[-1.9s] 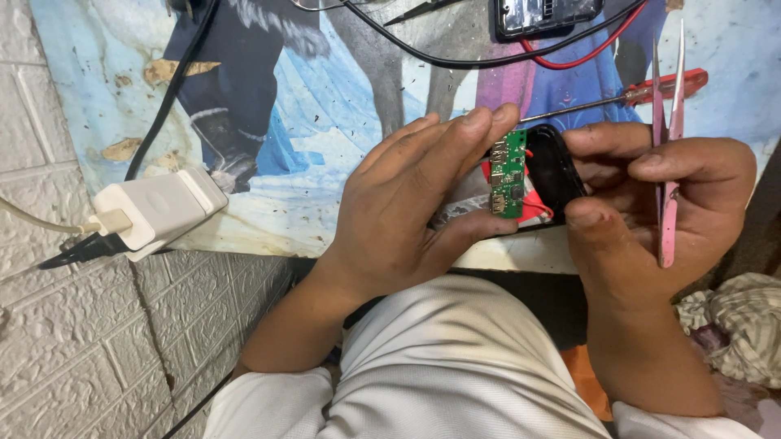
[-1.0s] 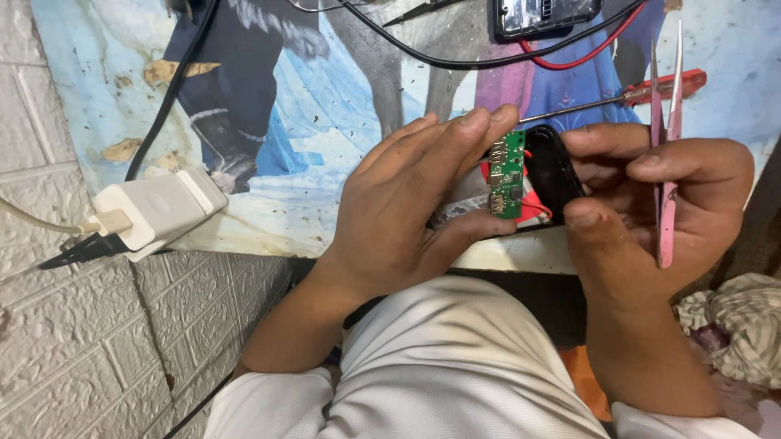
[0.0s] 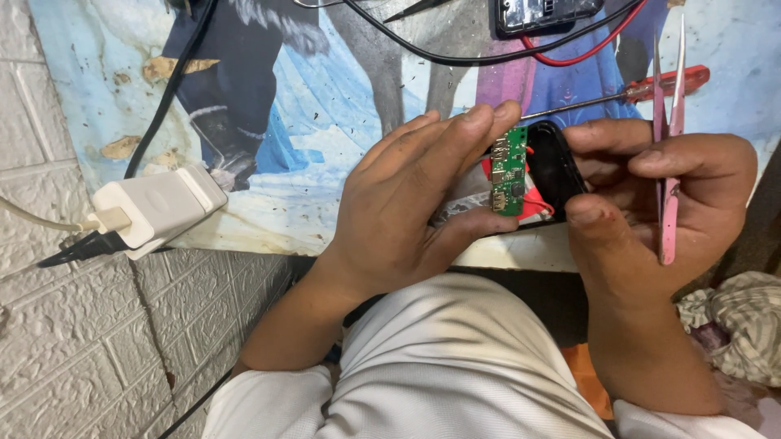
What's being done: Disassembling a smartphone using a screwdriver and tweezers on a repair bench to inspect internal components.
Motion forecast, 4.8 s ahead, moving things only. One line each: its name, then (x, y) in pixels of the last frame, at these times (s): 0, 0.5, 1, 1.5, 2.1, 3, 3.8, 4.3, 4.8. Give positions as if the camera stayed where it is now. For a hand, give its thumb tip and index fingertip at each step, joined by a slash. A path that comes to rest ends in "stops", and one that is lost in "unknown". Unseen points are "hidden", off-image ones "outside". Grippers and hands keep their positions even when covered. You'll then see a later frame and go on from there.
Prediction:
pink tweezers: (669, 146) (668, 147) (668, 146) (670, 145) (670, 145) (668, 144) (668, 143) (670, 142) (676, 129)
left hand: (513, 217)/(478, 116) (512, 218)/(479, 115) (513, 218)/(479, 116) (520, 222)/(487, 110) (520, 224)/(482, 112) (521, 224)/(481, 110) (520, 222)/(483, 109) (521, 222)/(484, 109) (523, 230)/(497, 139)
right hand: (580, 201)/(656, 167) (580, 201)/(654, 167) (577, 200)/(654, 167) (580, 202)/(655, 165) (579, 200)/(653, 166) (580, 202)/(654, 165) (580, 200)/(652, 164) (583, 198)/(655, 163) (585, 184)/(656, 158)

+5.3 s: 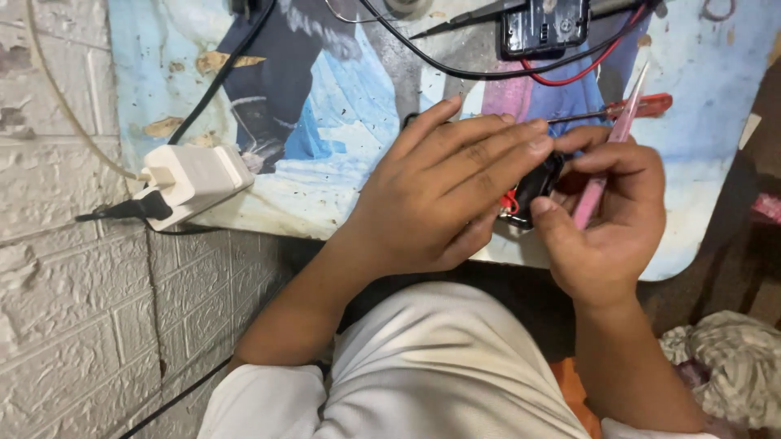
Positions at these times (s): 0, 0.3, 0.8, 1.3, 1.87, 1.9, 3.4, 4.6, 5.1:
pink tweezers: (614, 144) (625, 152) (621, 123) (612, 146) stops
black device casing with battery: (522, 195) (492, 182) (471, 163) stops
black back cover: (544, 22) (544, 22) (544, 22) (544, 22) (544, 22) (544, 22) (544, 22) outside outside
grey multimeter probe with black lead: (616, 5) (616, 5) (616, 5) (616, 5) (616, 5) (616, 5) (616, 5) (605, 26) outside
left hand: (495, 198)/(541, 145) (476, 201)/(505, 145) (448, 182)/(457, 123) (437, 187)/(448, 123) (436, 174)/(449, 109) (436, 173)/(449, 110) (434, 161)/(444, 99) (513, 32)/(524, 10) outside
right hand: (539, 197)/(588, 168) (548, 177)/(557, 170) (613, 149)/(614, 131) outside outside outside outside (627, 20)/(633, 2) outside

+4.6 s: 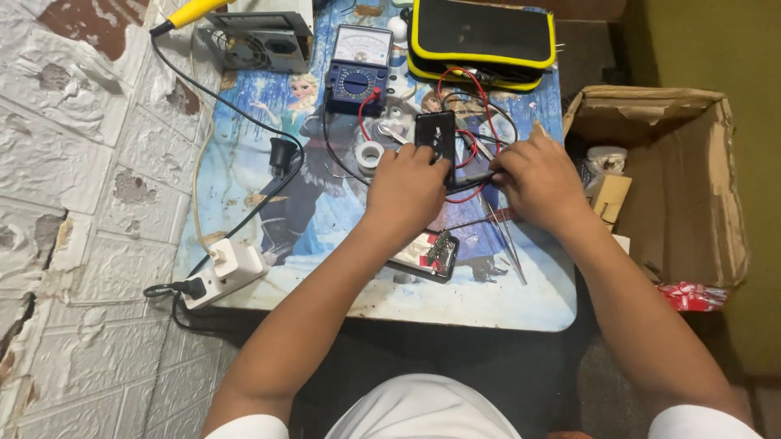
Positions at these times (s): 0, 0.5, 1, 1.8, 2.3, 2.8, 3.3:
black back cover: (436, 144) (419, 124) stops
grey multimeter probe with black lead: (486, 178) (594, 142) (595, 161) (587, 162) (591, 192) (544, 237) (540, 267)
grey multimeter probe with red lead: hidden hidden (396, 155) (404, 147) (419, 151) (438, 157) (465, 164)
left hand: (435, 181)/(439, 171) (430, 166)/(427, 153) (463, 156)/(486, 149) (468, 152)/(478, 155) unknown
right hand: (496, 175)/(497, 167) (565, 161)/(570, 141) (586, 163)/(589, 150) (573, 165)/(656, 140) (586, 183)/(590, 184) (539, 231)/(530, 246) (525, 272)/(512, 264)

